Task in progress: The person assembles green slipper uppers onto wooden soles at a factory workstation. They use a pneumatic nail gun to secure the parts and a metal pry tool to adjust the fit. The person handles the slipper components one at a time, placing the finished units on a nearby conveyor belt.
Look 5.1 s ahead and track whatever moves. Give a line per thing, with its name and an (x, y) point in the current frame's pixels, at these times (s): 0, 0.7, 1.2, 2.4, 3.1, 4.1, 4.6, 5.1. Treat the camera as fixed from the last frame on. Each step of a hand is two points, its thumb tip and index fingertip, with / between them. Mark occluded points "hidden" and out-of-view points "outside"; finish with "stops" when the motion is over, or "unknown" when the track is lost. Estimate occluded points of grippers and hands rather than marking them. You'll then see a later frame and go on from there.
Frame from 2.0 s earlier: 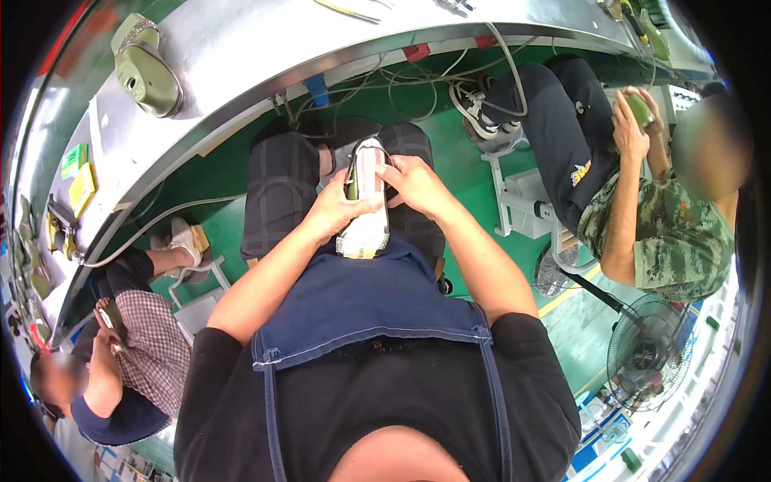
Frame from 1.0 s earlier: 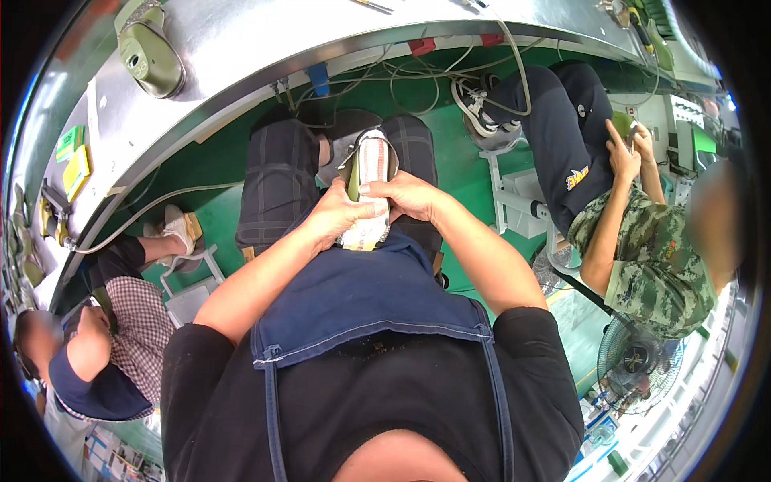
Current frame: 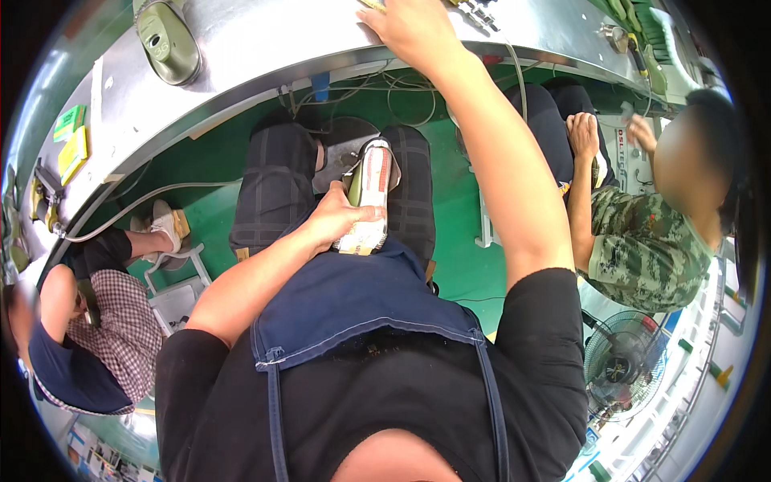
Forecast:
yellow-handled metal lasting pliers: (372, 5) (426, 183) (425, 200) (424, 191) (411, 192) (391, 222) (381, 168) (387, 177)
left hand: (381, 212)/(364, 193) (381, 220)/(354, 201) (374, 226)/(349, 195) (380, 213)/(353, 194) (380, 214)/(353, 193) (379, 187)/(361, 200) (379, 182)/(361, 193) (376, 192)/(363, 192)
right hand: outside (435, 213)/(440, 201) (447, 221)/(441, 207) (441, 206)/(437, 194) (430, 202)/(424, 189) (417, 237)/(412, 215) (406, 196)/(381, 149) (399, 202)/(386, 157)

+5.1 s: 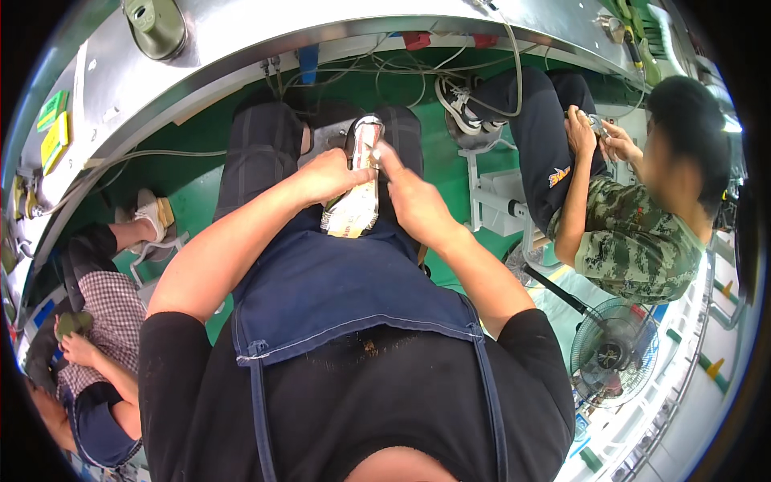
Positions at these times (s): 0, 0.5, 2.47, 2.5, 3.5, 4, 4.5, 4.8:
yellow-handled metal lasting pliers: (383, 161) (394, 166) (395, 166) (394, 166) (388, 160) (378, 176) outside hidden
left hand: (372, 176)/(357, 176) (377, 199)/(351, 163) (376, 192)/(345, 138) (376, 191)/(345, 138) (369, 181)/(346, 139) (357, 154)/(364, 154) (355, 165)/(349, 151) (354, 168)/(347, 152)
right hand: (396, 187)/(383, 142) (396, 189)/(388, 143) (411, 186)/(404, 171) (409, 186)/(403, 170) (423, 170)/(408, 159) (412, 188)/(408, 180) outside outside

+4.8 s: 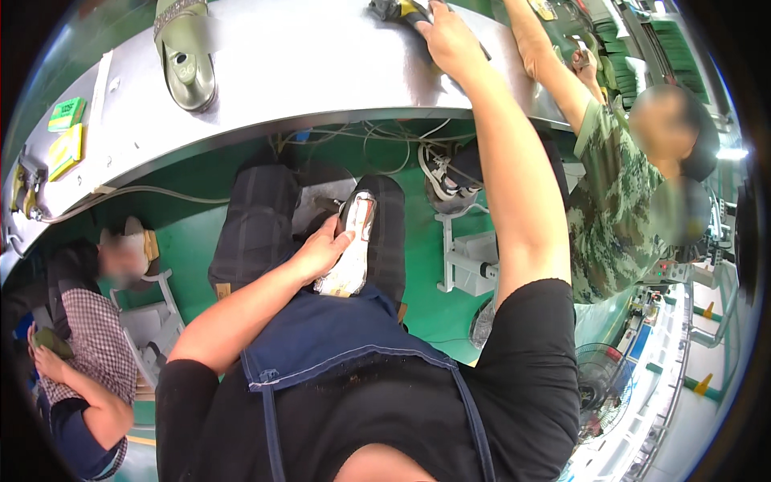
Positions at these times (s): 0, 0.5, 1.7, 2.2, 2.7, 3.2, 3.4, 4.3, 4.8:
yellow and black pneumatic nail gun: (410, 12) (435, 177) (391, 234) (455, 63) (443, 59) stops
left hand: (349, 232)/(341, 217) (352, 231)/(345, 216) (367, 256)/(346, 219) (365, 256)/(344, 216) (367, 248)/(354, 224) (362, 229)/(336, 196) (361, 215)/(347, 186) (345, 205)/(339, 195) (343, 198)/(333, 192)
right hand: (414, 30)/(431, 6) (437, 221)/(434, 195) (416, 265)/(410, 244) (448, 93)/(458, 67) (342, 47)/(351, 36) (374, 194)/(376, 169) (369, 209)/(375, 190) (358, 215)/(364, 195) (353, 212)/(362, 192)

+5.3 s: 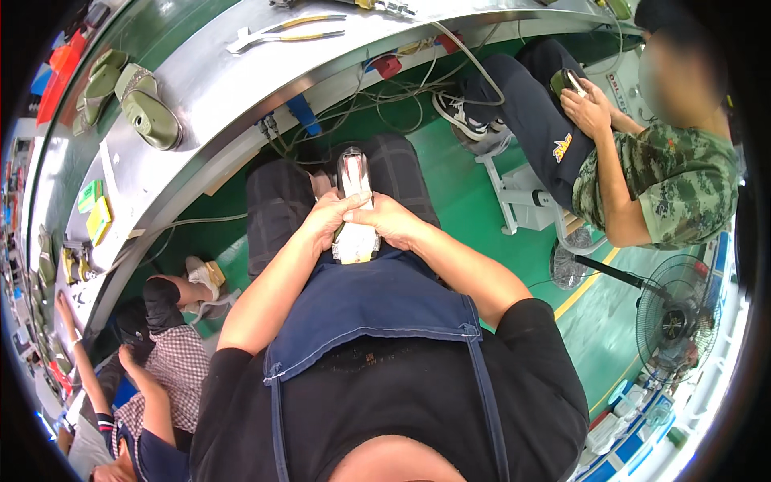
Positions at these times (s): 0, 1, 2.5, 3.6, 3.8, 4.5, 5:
green shoe last with sandal: (354, 205) (293, 219) (324, 212) (325, 224) (328, 216) (305, 194) (228, 221)
left hand: (367, 195)/(364, 190) (331, 197)/(277, 135) (339, 217)/(325, 167) (309, 193)/(319, 172) (302, 200)/(313, 155) (349, 237)/(300, 139) (279, 196)/(205, 161)
right hand: (345, 216)/(343, 200) (335, 274)/(342, 261) (332, 246)/(326, 176) (316, 255)/(317, 183) (317, 251)/(324, 176) (320, 245)/(321, 143) (291, 201)/(253, 110)

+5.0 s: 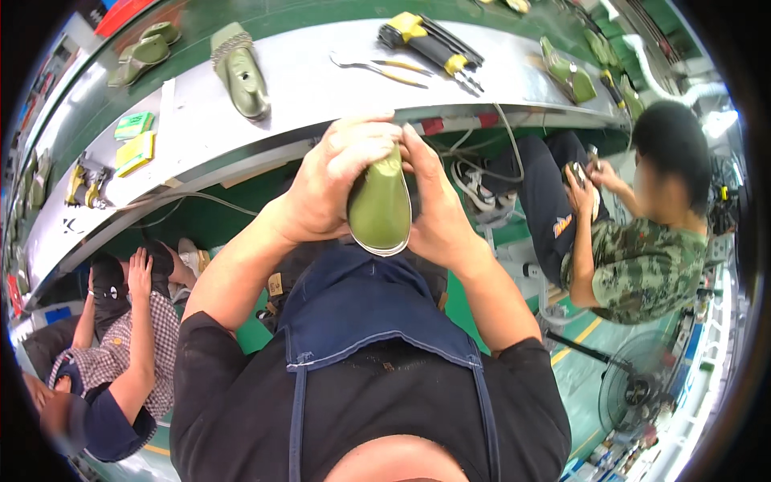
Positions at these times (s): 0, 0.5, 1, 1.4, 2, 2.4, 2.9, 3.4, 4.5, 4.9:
green shoe last with sandal: (379, 199) (168, 54) (246, 19) outside outside outside outside stops
green shoe last with sandal: (242, 72) (242, 72) (227, 55) (225, 29) outside outside outside stops
left hand: (397, 199)/(394, 148) (331, 94)/(351, 59) (300, 91)/(261, 75) (274, 51)/(245, 44) outside/(225, 9) (264, 17)/(233, 17) (339, 29)/(328, 1) (342, 32)/(335, 5) (429, 36)/(409, 8) (394, 54)/(379, 40)
right hand: (383, 209)/(408, 129) (336, 118)/(356, 74) (304, 99)/(308, 62) (396, 74)/(426, 37) (397, 76)/(427, 42) (395, 67)/(426, 37) (401, 69)/(429, 40) (404, 72)/(429, 42) (410, 64)/(436, 35) (416, 66)/(442, 38)

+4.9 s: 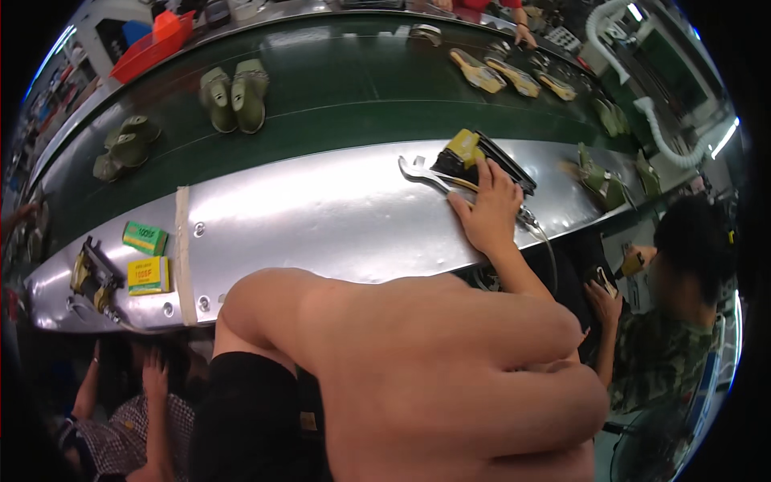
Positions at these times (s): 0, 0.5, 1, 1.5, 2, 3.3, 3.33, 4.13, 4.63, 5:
left hand: (517, 420)/(508, 415) (554, 461)/(565, 449) (556, 443)/(561, 447) (498, 232)/(515, 238) (355, 150)/(368, 148) (369, 157)/(375, 153) stops

